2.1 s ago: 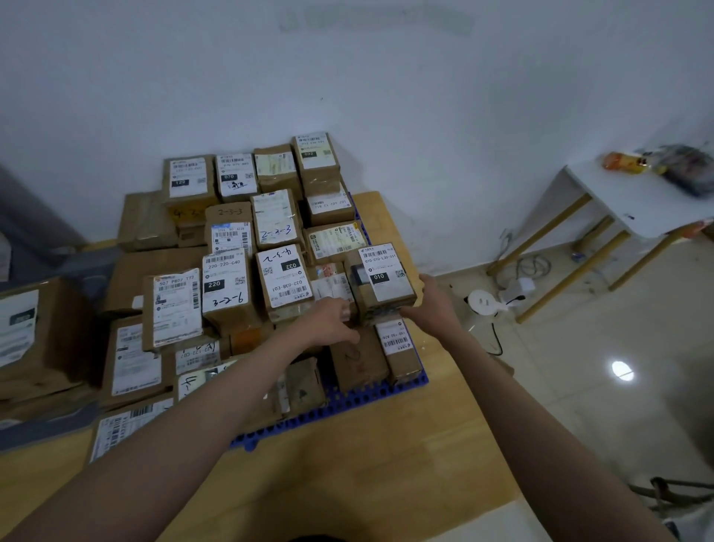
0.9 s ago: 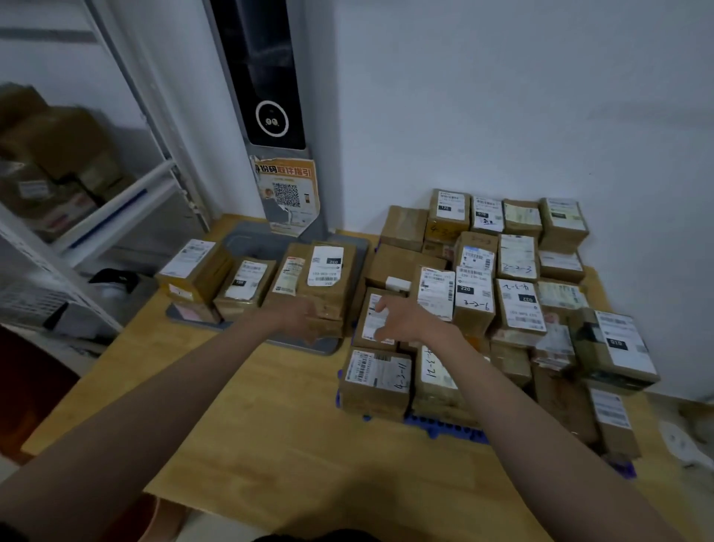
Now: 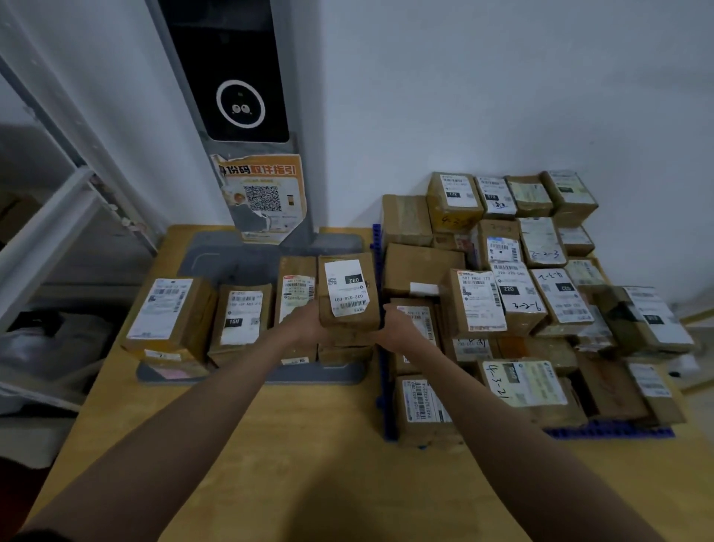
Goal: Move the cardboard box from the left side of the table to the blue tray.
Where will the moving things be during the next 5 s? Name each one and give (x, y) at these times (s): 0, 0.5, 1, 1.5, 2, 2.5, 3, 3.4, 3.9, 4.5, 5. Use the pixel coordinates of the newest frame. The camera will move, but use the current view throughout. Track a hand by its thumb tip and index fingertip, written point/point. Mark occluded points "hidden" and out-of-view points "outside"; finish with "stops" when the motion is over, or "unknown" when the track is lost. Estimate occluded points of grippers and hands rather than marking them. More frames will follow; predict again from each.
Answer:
brown cardboard box with white 220 label: (348, 295) (346, 292) (399, 230) (456, 217) (459, 231) (455, 240) stops
cardboard box marked 2-3-1: (346, 350) (346, 350) (346, 350) (346, 350) (346, 350) (346, 350) (346, 350) (346, 350) (344, 319) (346, 316) (345, 302)
left hand: (348, 335)/(346, 308) (341, 341)/(339, 303) (398, 283)/(395, 247) (458, 262)/(457, 222) (461, 273)/(453, 233) (462, 279)/(453, 243) (401, 275)/(392, 258) (335, 330)/(326, 308) (332, 343)/(328, 326) (341, 345)/(331, 317) (341, 333)/(329, 298)
right hand: (359, 329)/(364, 316) (357, 333)/(365, 317) (415, 275)/(420, 251) (483, 252)/(489, 234) (492, 269)/(494, 247) (485, 272)/(487, 262) (459, 249)/(468, 228) (381, 293)/(385, 291) (353, 335)/(365, 318) (354, 338)/(371, 317) (346, 327)/(366, 307)

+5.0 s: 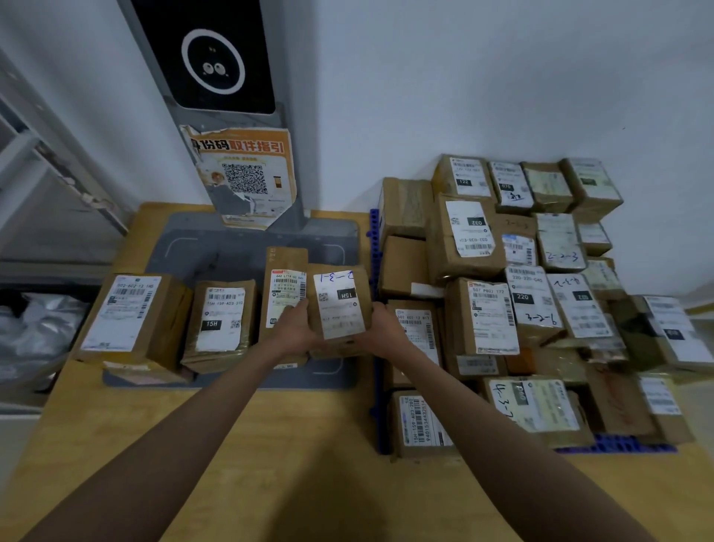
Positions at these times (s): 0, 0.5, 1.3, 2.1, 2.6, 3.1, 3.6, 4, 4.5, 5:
cardboard box marked 2-3-1: (338, 306) (340, 321) (506, 422) (702, 394) outside (689, 238) (631, 238) (621, 252) stops
left hand: (333, 344)/(320, 301) (327, 381)/(310, 311) (489, 519)/(471, 407) (695, 478)/(662, 365) outside/(691, 280) (685, 285)/(654, 229) (636, 276)/(608, 235) (623, 278)/(594, 241) (635, 304)/(603, 257) (607, 355)/(572, 306)
right hand: (339, 338)/(362, 312) (342, 374)/(373, 318) (531, 516)/(560, 433) outside outside outside (659, 276)/(662, 241) (652, 279)/(651, 251) (683, 289)/(674, 253) (669, 345)/(638, 302)

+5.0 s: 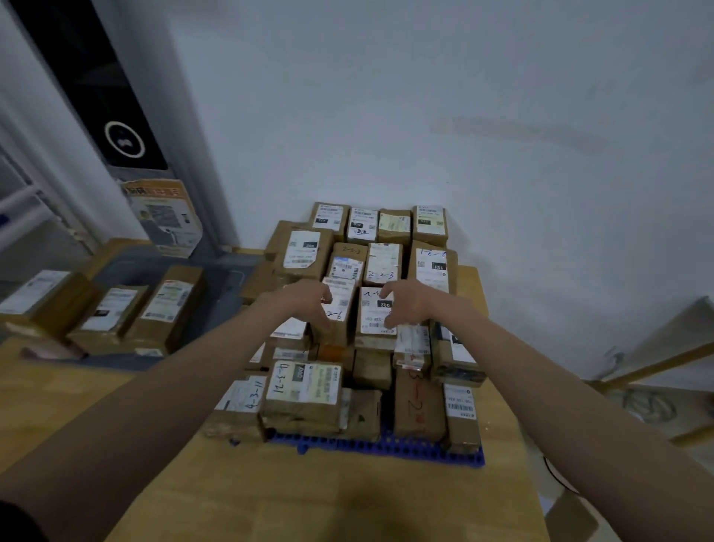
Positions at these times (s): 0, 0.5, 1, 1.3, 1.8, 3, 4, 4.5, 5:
long narrow cardboard box with red-topped label: (165, 310) (165, 310) (165, 310) (165, 310) (170, 306) (165, 300) (223, 296) (241, 299) (238, 298)
left hand: (331, 326)/(329, 295) (154, 418)/(155, 384) (39, 453)/(50, 408) (48, 406)/(54, 375) (128, 356)/(128, 325) (119, 341)/(119, 318) (183, 351)/(202, 312) (211, 349)/(228, 312) (211, 353)/(223, 313)
right hand: (384, 323)/(381, 294) (237, 390)/(240, 353) (120, 413)/(137, 382) (109, 375)/(129, 354) (145, 344)/(166, 337) (135, 342)/(168, 316) (193, 342)/(225, 311) (217, 343)/(253, 318) (211, 334)/(231, 321)

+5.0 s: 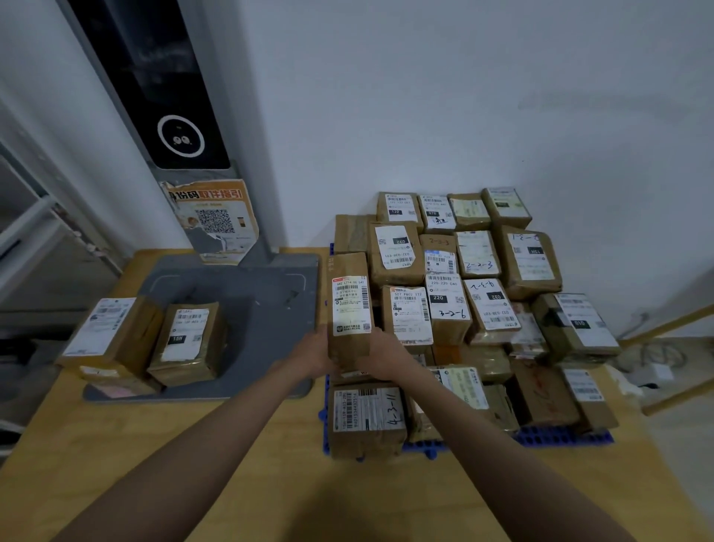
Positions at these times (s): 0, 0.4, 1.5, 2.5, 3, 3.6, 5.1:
cardboard box with yellow tape: (110, 336) (110, 336) (110, 336) (112, 336) (148, 305) (345, 379) (390, 211)
left hand: (343, 374)/(336, 326) (319, 377)/(312, 340) (104, 414)/(101, 398) (78, 389)/(81, 354) (121, 362)/(115, 324) (315, 465)/(300, 397) (379, 247)/(364, 222)
right hand: (350, 354)/(357, 336) (347, 359)/(357, 337) (164, 391)/(177, 374) (85, 381)/(110, 350) (125, 358)/(151, 323) (340, 468)/(376, 410) (408, 251)/(419, 220)

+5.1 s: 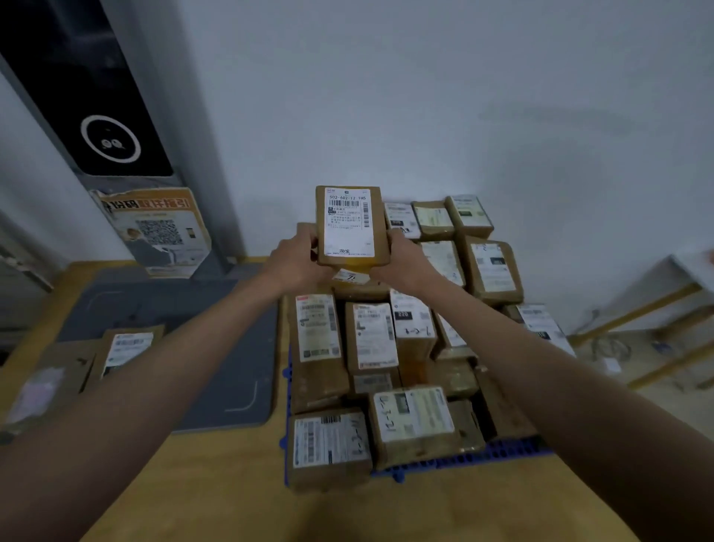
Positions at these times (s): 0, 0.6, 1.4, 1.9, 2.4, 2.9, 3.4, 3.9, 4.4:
cardboard box with yellow tape: (351, 228) (301, 204) (314, 222) (311, 228) stops
small cardboard box with 15H label: (127, 351) (127, 351) (127, 351) (127, 351) (127, 351) (127, 351) (127, 351) (133, 367) (156, 367)
left hand: (339, 270)/(323, 243) (293, 233)/(276, 217) (304, 243)/(294, 230) (284, 260)/(273, 236) (239, 315)/(235, 285) (131, 400)/(124, 375) (77, 425)/(68, 399) (101, 419)/(96, 378) (121, 418)/(122, 380)
right hand: (371, 273)/(382, 239) (317, 235)/(326, 213) (318, 240)/(339, 225) (323, 235)/(332, 215) (295, 299)/(298, 267) (225, 369)/(223, 338) (157, 392)/(167, 364) (133, 399)/(163, 364) (154, 398)/(169, 372)

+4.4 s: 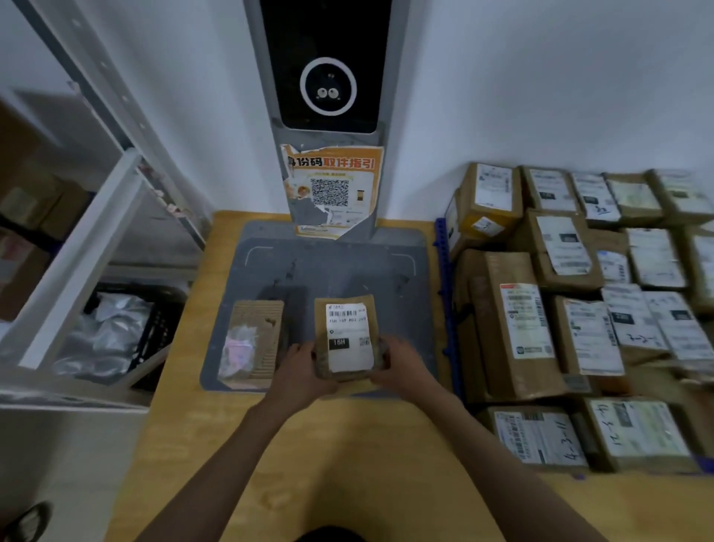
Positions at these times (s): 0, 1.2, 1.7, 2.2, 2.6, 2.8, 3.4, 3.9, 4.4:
small cardboard box with 15H label: (348, 339) outside outside outside outside outside outside outside outside
left hand: (339, 390)/(325, 350) outside outside outside outside (704, 405)/outside outside outside outside
right hand: (367, 375)/(369, 347) outside outside outside outside outside outside outside outside

